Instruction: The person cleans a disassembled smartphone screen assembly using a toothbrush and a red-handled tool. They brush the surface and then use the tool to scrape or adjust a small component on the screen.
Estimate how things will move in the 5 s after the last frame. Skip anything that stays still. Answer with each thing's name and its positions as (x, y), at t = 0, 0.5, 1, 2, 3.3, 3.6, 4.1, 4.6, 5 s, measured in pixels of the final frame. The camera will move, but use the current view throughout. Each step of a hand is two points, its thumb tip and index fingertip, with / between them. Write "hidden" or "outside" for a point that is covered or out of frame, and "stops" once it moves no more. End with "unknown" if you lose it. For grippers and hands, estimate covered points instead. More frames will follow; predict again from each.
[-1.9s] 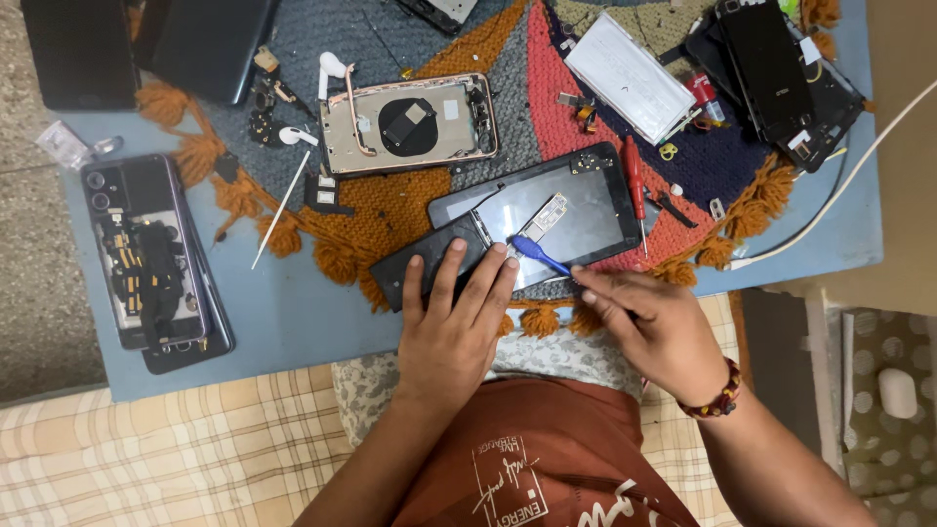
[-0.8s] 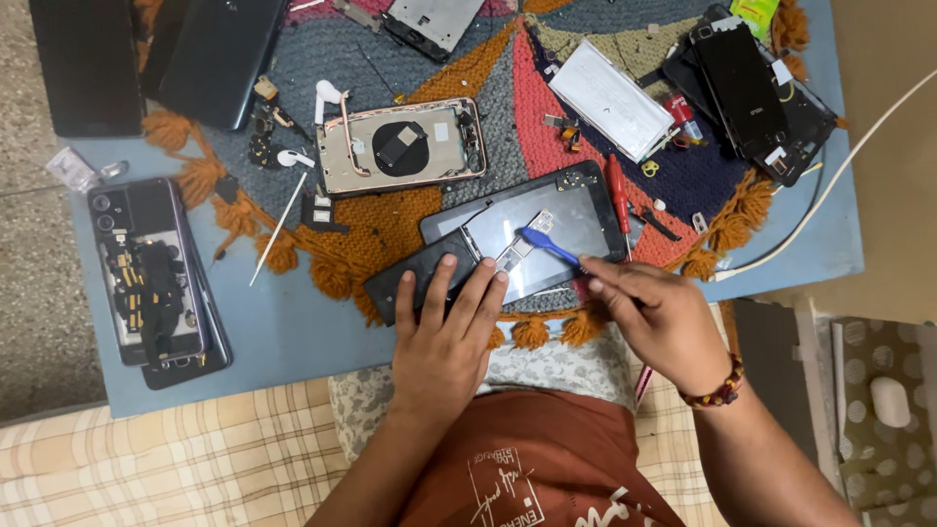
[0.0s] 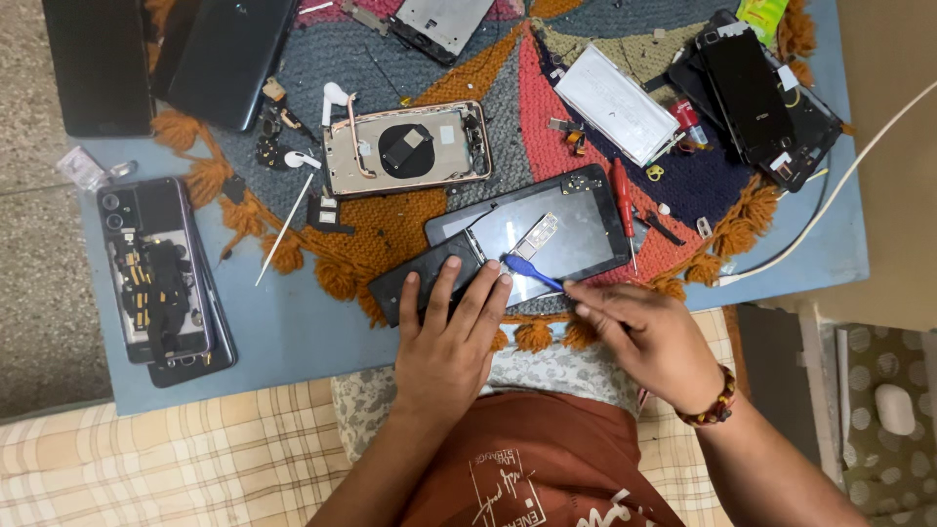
blue and pink toothbrush: (578, 296) (594, 276) (586, 288) (600, 272) (598, 275) (599, 273) (586, 286) (599, 277) (593, 278)
right hand: (586, 311)/(571, 285) (594, 297)/(582, 268) (588, 307)/(575, 279) (599, 296)/(587, 268) (598, 297)/(586, 270) stops

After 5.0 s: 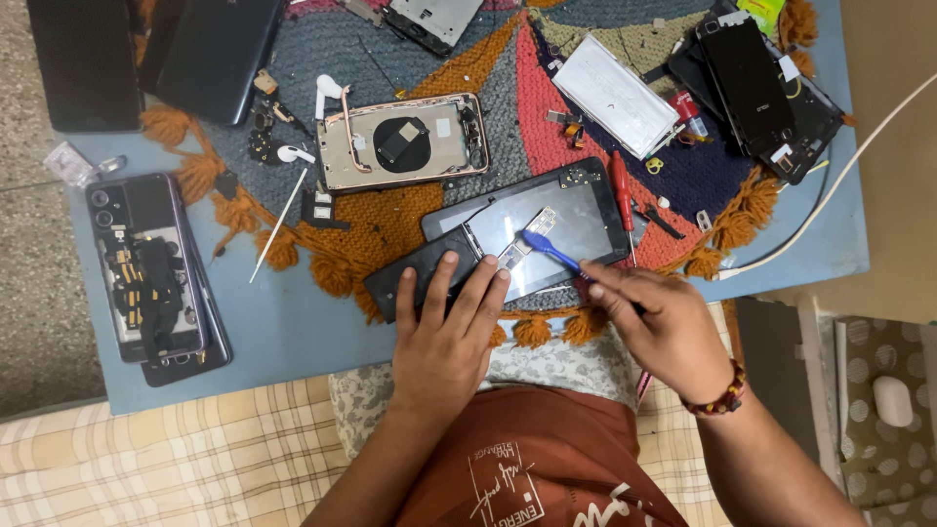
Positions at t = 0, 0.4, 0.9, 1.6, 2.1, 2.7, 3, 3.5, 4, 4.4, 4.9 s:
blue and pink toothbrush: (593, 275) (580, 290) (587, 282) (593, 275) (589, 277) (681, 220) (715, 205) (694, 210) (682, 205) stops
right hand: (593, 297)/(582, 271) (587, 306)/(573, 279) (590, 304)/(578, 276) (595, 300)/(583, 273) (592, 298)/(583, 270) (680, 240)/(685, 204) (710, 216)/(723, 185) (691, 216)/(709, 194) (642, 229)/(648, 207) (627, 229)/(635, 205) (623, 234)/(633, 208)

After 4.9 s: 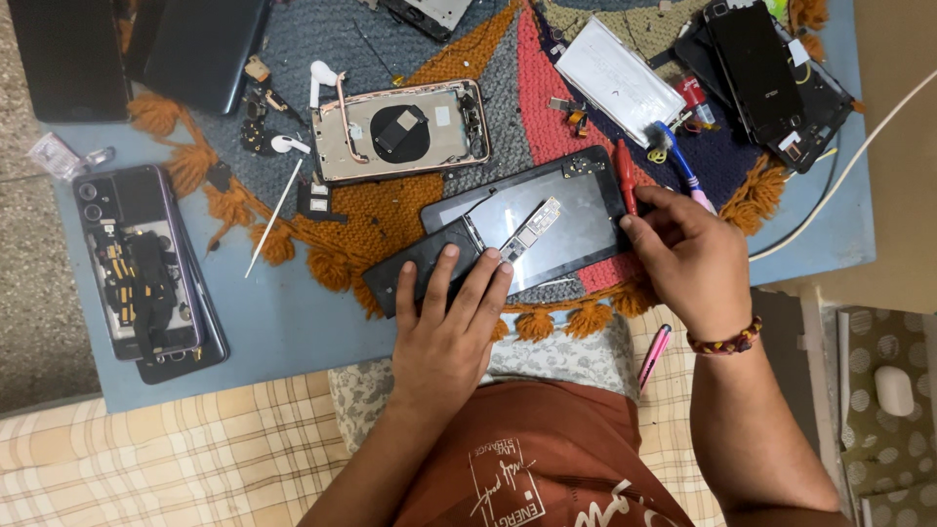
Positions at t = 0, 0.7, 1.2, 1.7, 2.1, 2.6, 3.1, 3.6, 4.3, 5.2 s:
red-handled screwdriver: (628, 190) (700, 214) (625, 319) (580, 316) (573, 312) (566, 308) (565, 309) (567, 313) (617, 300) (597, 271)
left hand: (488, 310)/(503, 266) (485, 308)/(503, 264) (487, 314)/(505, 268) (486, 313)/(504, 267) (489, 311)/(505, 268) (492, 315)/(506, 269) (502, 308)/(519, 261) (503, 307)/(520, 258) stops
right hand: (629, 224)/(641, 196) (648, 233)/(676, 197) (598, 264)/(581, 250) (556, 286)/(536, 246) (553, 286)/(532, 246) (550, 280)/(529, 244) (547, 281)/(529, 244) (548, 283)/(530, 247) (574, 259)/(569, 243) (547, 258)/(559, 254)

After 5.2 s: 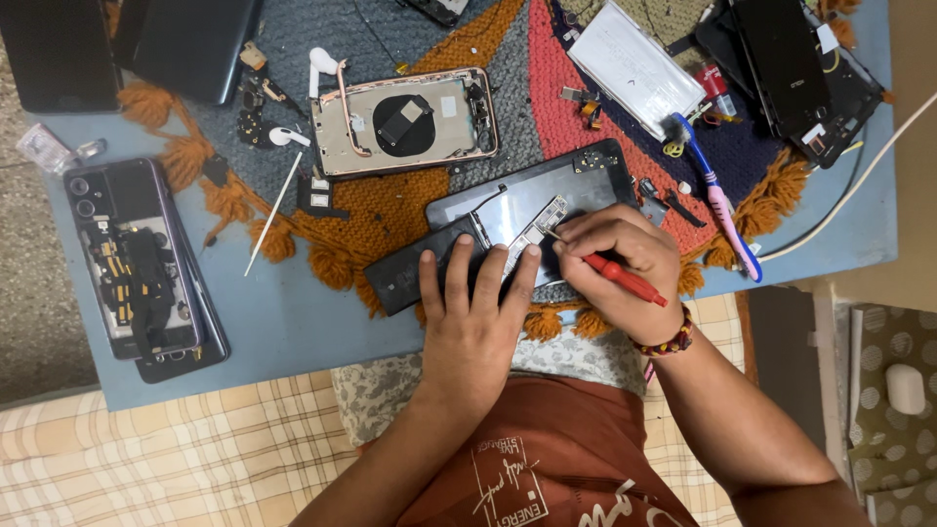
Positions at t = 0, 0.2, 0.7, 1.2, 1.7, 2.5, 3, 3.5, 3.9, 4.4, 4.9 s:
red-handled screwdriver: (611, 271) (606, 269) (608, 264) (621, 252) (619, 252) (616, 253) stops
right hand: (558, 254)/(571, 251) (556, 255)/(569, 252) (559, 250)/(572, 246) (574, 231)/(585, 231) (573, 231)/(584, 231) (570, 233)/(581, 233) stops

